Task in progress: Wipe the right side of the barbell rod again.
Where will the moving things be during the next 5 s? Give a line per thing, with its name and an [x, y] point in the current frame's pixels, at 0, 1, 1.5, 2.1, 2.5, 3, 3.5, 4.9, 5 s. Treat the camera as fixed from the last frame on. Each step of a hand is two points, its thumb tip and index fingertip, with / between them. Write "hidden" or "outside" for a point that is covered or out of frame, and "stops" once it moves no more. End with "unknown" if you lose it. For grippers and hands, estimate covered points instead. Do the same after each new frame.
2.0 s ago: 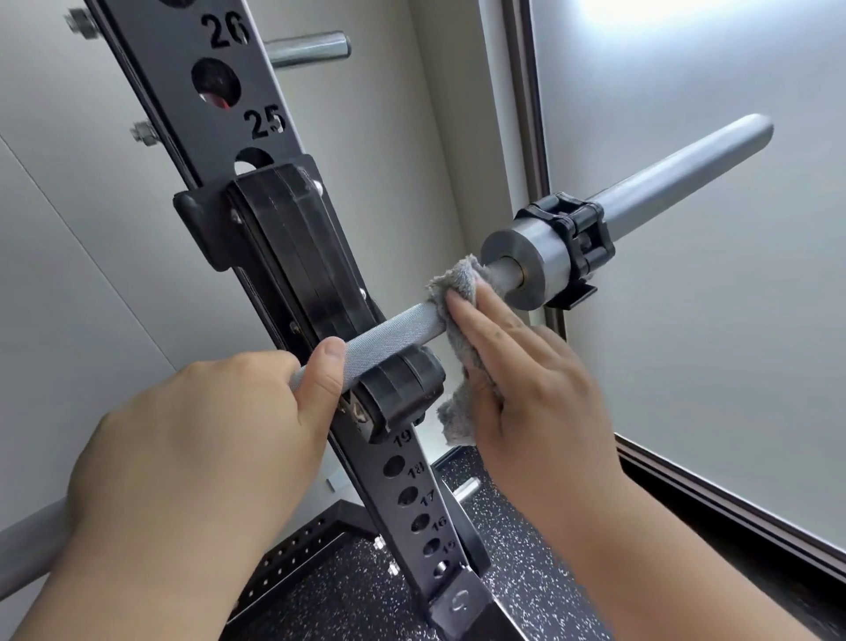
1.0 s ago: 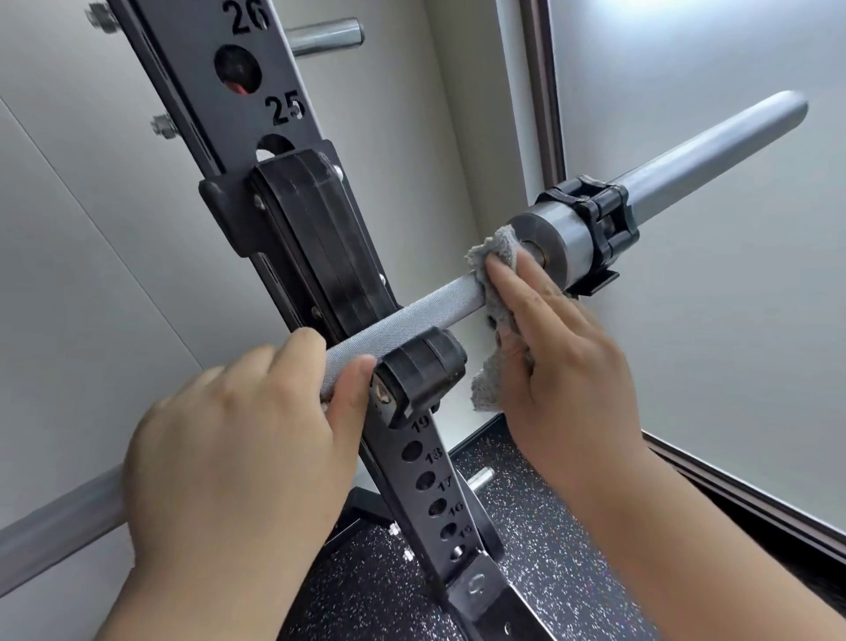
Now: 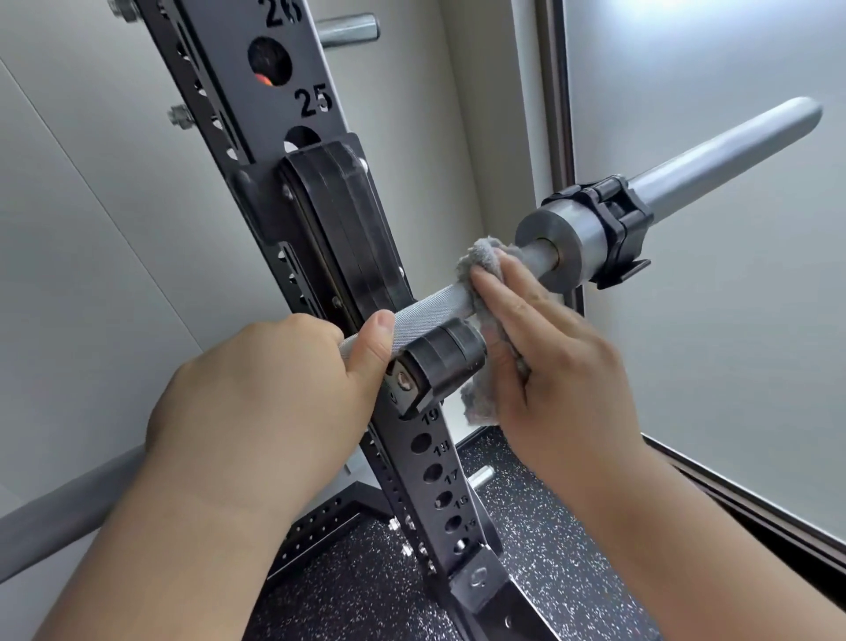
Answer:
gray cleaning cloth: [484, 320] [487, 339] [478, 338] [475, 338] [509, 318] [477, 347] [478, 336] [486, 343] [481, 357]
silver barbell with black collar: [426, 315] [405, 328] [416, 319] [402, 329] [410, 327] [399, 328] [413, 323] [394, 331] [390, 331]
left hand: [385, 303]/[317, 385] [377, 334]/[308, 389] [368, 311]/[303, 396] [368, 353]/[312, 404] [380, 336]/[296, 411] [379, 329]/[295, 398] [373, 319]/[290, 411] [380, 338]/[289, 408] [372, 331]/[287, 412]
right hand: [503, 337]/[479, 274] [510, 348]/[472, 283] [498, 345]/[468, 282] [500, 361]/[466, 293] [519, 313]/[500, 259] [506, 357]/[461, 289] [506, 357]/[464, 282] [498, 334]/[445, 288] [496, 344]/[431, 297]

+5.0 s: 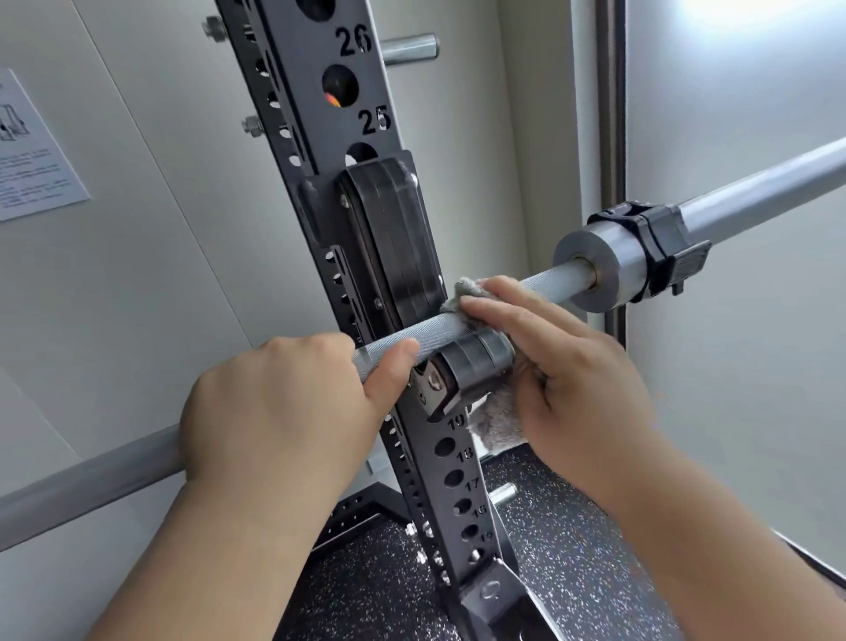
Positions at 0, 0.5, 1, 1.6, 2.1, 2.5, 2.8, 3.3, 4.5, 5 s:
gray cleaning cloth: [510, 367] [532, 358] [532, 382] [541, 371] [536, 380] [535, 363] [525, 369] [518, 369] [443, 329] [413, 309]
silver barbell with black collar: [426, 334] [423, 341] [409, 347] [394, 352] [388, 352] [383, 354] [384, 356] [380, 360] [369, 363] [361, 367]
left hand: [410, 332]/[327, 399] [367, 352]/[330, 395] [376, 328]/[296, 396] [343, 340]/[285, 404] [353, 338]/[290, 395] [350, 340]/[279, 414] [313, 335]/[286, 409] [316, 336]/[286, 406] [314, 339]/[284, 404] [311, 345]/[288, 418]
right hand: [526, 356]/[467, 306] [532, 310]/[482, 280] [515, 322]/[462, 293] [504, 295]/[454, 297] [469, 294]/[431, 307] [471, 284]/[433, 299] [451, 280]/[428, 303] [433, 317]/[420, 327] [406, 306]/[393, 321] [381, 333]/[385, 332]

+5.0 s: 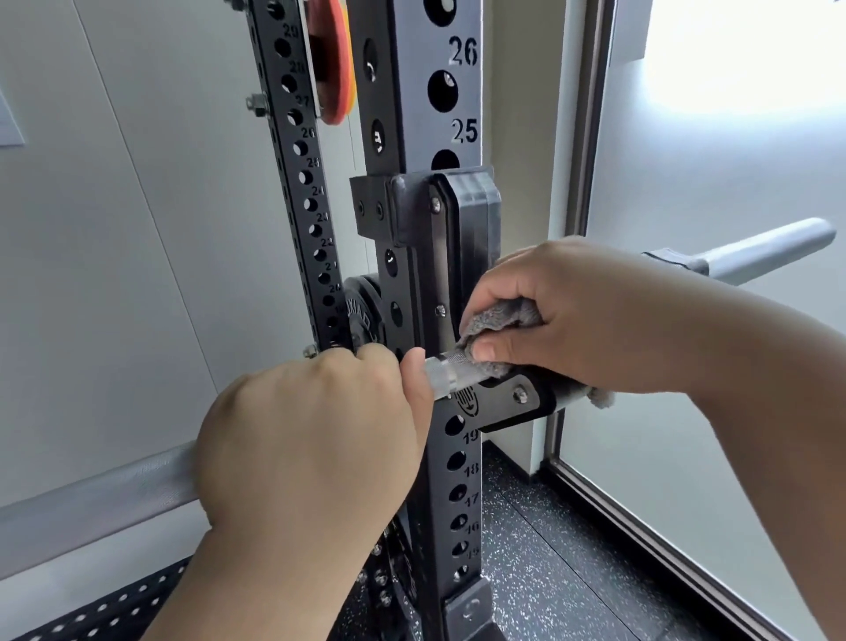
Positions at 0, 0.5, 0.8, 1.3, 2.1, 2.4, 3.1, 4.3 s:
gray cleaning cloth: [505, 320] [488, 328] [490, 328] [485, 327] [497, 335] [501, 337] [509, 349] [516, 310]
left hand: [399, 345]/[359, 420] [383, 327]/[354, 403] [398, 334]/[359, 407] [387, 341]/[350, 405] [387, 334]/[355, 394] [385, 335]/[352, 395] [384, 332]/[358, 401] [391, 334]/[365, 399]
right hand: [469, 340]/[467, 340] [456, 337]/[449, 348] [450, 337]/[449, 345] [457, 322]/[468, 340] [473, 343]/[450, 358] [478, 338]/[452, 354] [495, 344]/[466, 361] [493, 306]/[507, 333]

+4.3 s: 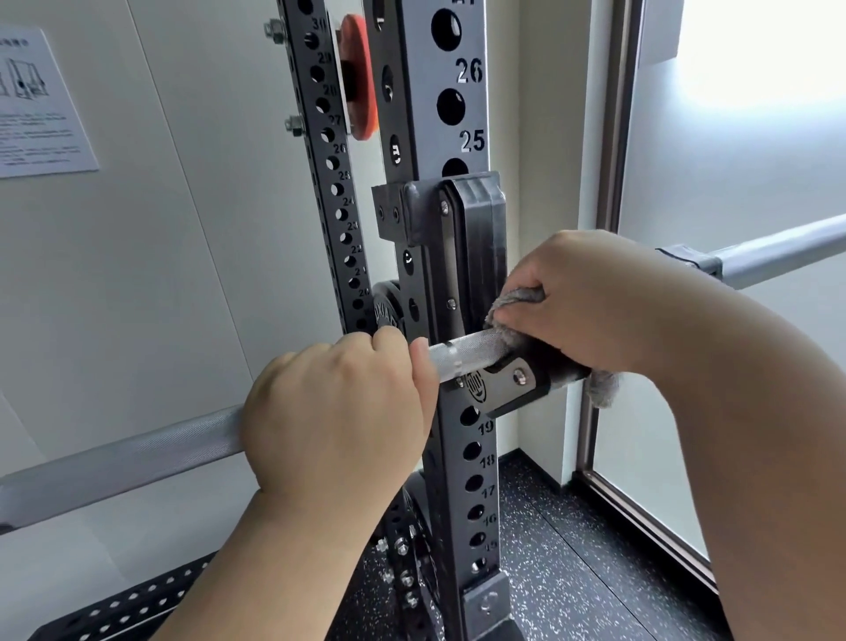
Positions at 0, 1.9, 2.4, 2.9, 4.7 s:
gray cleaning cloth: [518, 301] [503, 310] [513, 299] [483, 321] [538, 335]
left hand: [400, 319]/[378, 377] [407, 340]/[373, 386] [398, 308]/[358, 373] [405, 316]/[370, 382] [403, 325]/[374, 391]
right hand: [497, 298]/[510, 323] [476, 332]/[474, 331] [478, 324]/[479, 324] [461, 353]/[465, 339] [505, 309]/[515, 327]

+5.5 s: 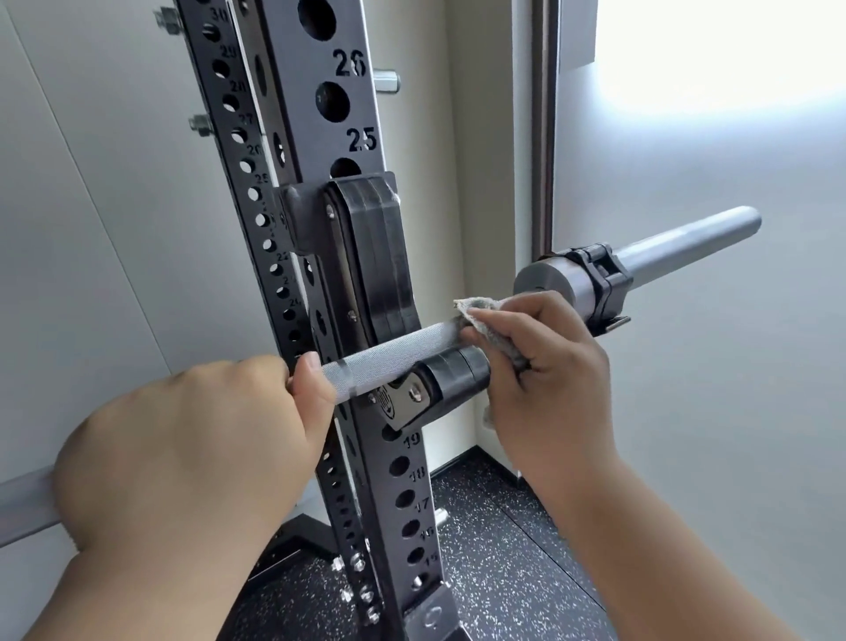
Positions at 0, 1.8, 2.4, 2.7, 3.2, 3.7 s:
gray cleaning cloth: [496, 338] [489, 350] [512, 337] [500, 347] [377, 376] [346, 387]
silver barbell with black collar: [390, 359] [402, 351] [404, 352] [396, 355] [284, 402] [243, 418]
left hand: [290, 347]/[261, 426] [298, 328]/[251, 427] [292, 333]/[262, 424] [295, 334]/[263, 417] [228, 423]/[236, 421] outside
right hand: [484, 323]/[479, 313] [494, 341]/[485, 321] [502, 324]/[504, 306] [494, 319]/[497, 303] [334, 319]/[353, 304] [360, 374]/[357, 377]

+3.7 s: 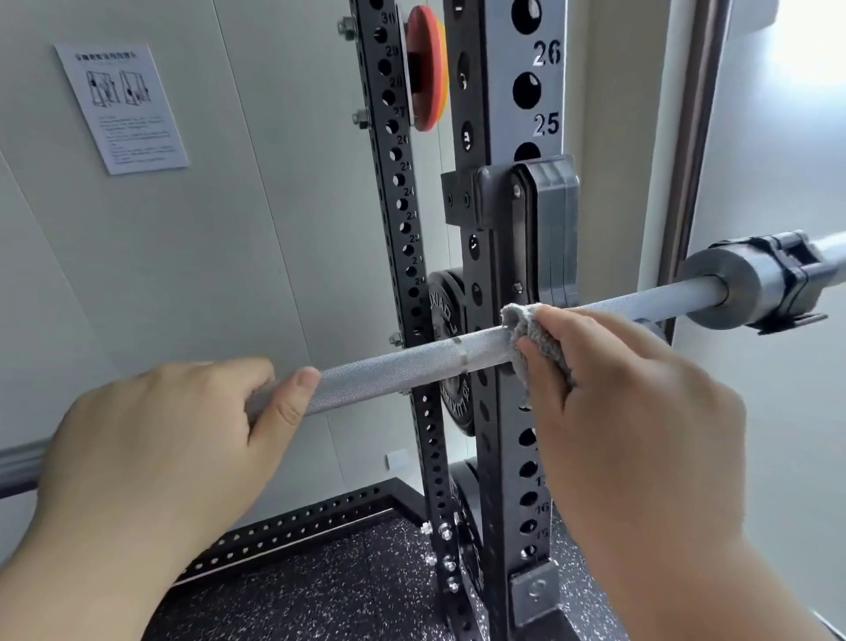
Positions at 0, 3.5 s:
gray cleaning cloth: [531, 344] [462, 390]
silver barbell with black collar: [443, 358] [389, 368]
left hand: [302, 354]/[229, 427] [288, 388]/[238, 417]
right hand: [547, 333]/[542, 336] [492, 356]/[490, 326]

